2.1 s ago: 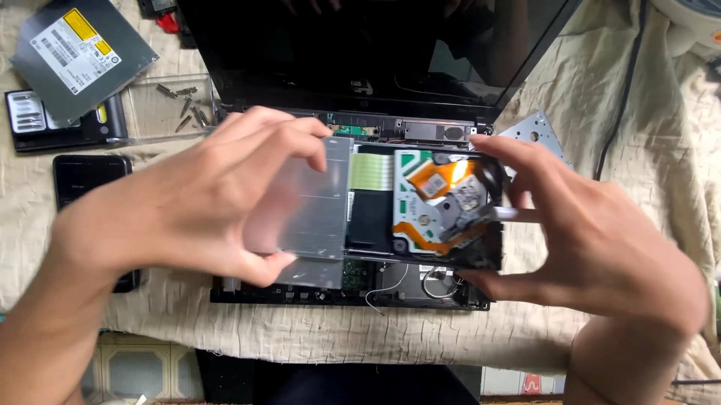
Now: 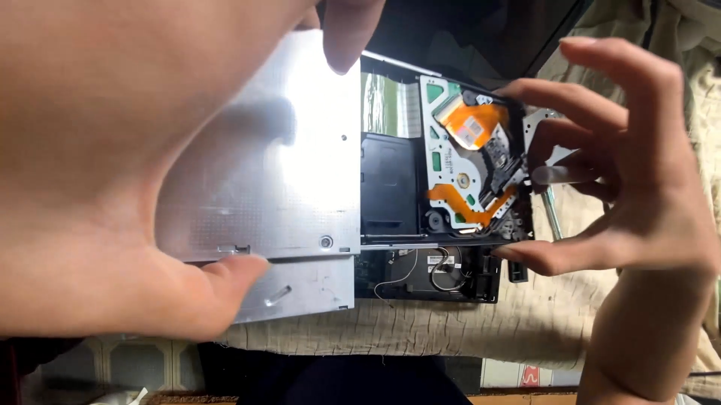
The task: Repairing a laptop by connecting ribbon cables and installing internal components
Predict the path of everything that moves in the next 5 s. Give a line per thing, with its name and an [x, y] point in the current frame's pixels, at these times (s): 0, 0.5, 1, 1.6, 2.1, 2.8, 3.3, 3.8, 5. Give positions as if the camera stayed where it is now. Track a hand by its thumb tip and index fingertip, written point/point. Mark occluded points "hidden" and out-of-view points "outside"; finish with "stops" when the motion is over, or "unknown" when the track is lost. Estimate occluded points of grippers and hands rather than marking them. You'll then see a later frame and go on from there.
silver optical drive with open tray: [338, 169] [307, 180] [374, 149] [390, 153] [380, 173] [374, 176] [365, 171] stops
white precision screwdriver: [554, 175] [546, 176] [550, 167] [510, 168] [506, 192] [558, 169] [480, 213] hidden hidden
right hand: [515, 258]/[581, 58] [516, 271]/[558, 51] [517, 224]/[567, 57] [494, 208]/[494, 106] [491, 231]/[486, 135] [535, 170]/[539, 173] [477, 205]/[457, 190] [472, 216]/[455, 193] [466, 210]/[465, 175]

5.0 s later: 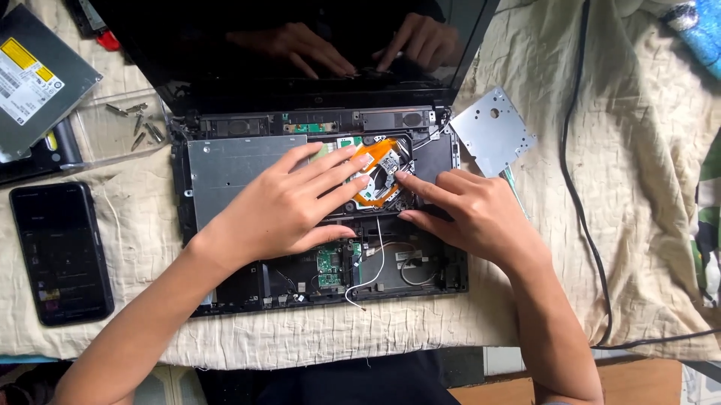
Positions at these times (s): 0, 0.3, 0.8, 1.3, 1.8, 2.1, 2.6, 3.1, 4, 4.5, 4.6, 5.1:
silver optical drive with open tray: [299, 187] [298, 187] [308, 190] [331, 176] stops
white precision screwdriver: hidden [436, 187] [481, 153] [480, 121] [395, 67] [439, 83] [453, 101] [480, 135] [485, 87] [238, 89] [187, 77] [166, 82]
left hand: [353, 229]/[364, 176] [331, 222]/[337, 174] [287, 250]/[237, 131] [89, 100]/[91, 120] [202, 132]/[167, 127] [202, 134]/[166, 123] [204, 147]/[187, 116] [205, 176]/[190, 136] [128, 102]/[121, 86] [162, 126]/[151, 143] [160, 132]/[154, 143] [160, 140]/[153, 142]
right hand: [409, 207]/[401, 174] [420, 193]/[416, 162] [472, 155]/[473, 154] [477, 126]/[486, 105] [389, 71]/[390, 53] [439, 83]/[443, 70] [455, 104]/[457, 87] [478, 145]/[483, 127] [491, 82]/[491, 76] [240, 107]/[239, 73] [197, 78]/[188, 65] [177, 90]/[166, 76]

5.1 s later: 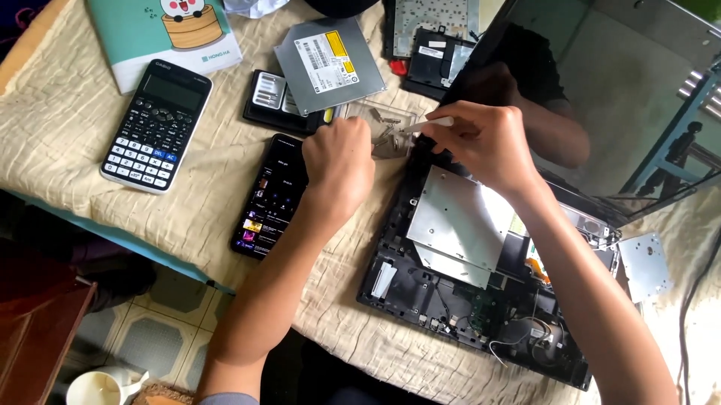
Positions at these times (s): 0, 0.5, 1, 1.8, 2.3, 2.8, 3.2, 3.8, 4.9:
white precision screwdriver: [428, 125] [549, 206] [662, 263] [671, 256] [715, 286] [588, 241] [576, 235] [570, 235] [560, 233]
left hand: [365, 149]/[355, 147] [476, 219]/[503, 195] [593, 245]/[613, 242] [622, 221]/[638, 220] [552, 255]/[616, 132] [512, 291]/[528, 259] [507, 288]/[525, 258] stops
right hand: [434, 133]/[430, 121] [570, 210]/[561, 200] [688, 277]/[677, 259] [714, 272]/[674, 259] outside [572, 234]/[588, 244] [559, 230]/[572, 238] [553, 229]/[567, 238] [543, 217]/[576, 259]

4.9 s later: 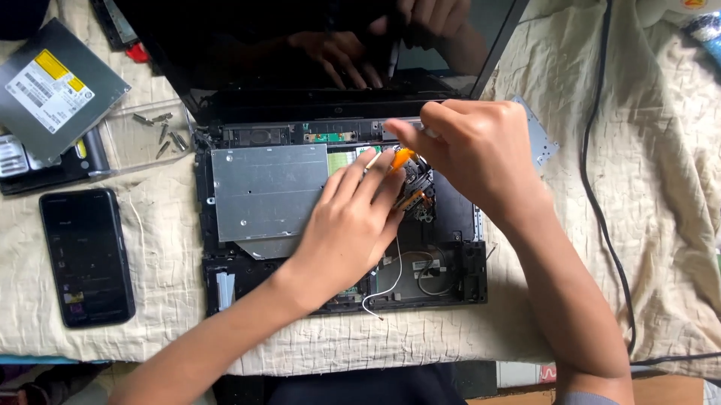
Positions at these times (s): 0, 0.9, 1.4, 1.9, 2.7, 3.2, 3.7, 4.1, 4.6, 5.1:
left hand: [398, 212]/[397, 172] [403, 162]/[390, 148] [410, 146]/[406, 132] [427, 158]/[415, 130] [414, 162]/[416, 123] [405, 148]/[412, 145] [401, 150]/[407, 134] [409, 152]/[400, 140] [399, 153]/[399, 150] [394, 152]/[400, 142]
right hand: [394, 116]/[448, 148] [392, 106]/[429, 145] [407, 105]/[432, 139] [412, 107]/[446, 132] [403, 122]/[424, 128] [414, 127]/[422, 133] [391, 134]/[415, 127] [404, 142]/[410, 140] [402, 137]/[421, 135] [392, 124]/[425, 142]

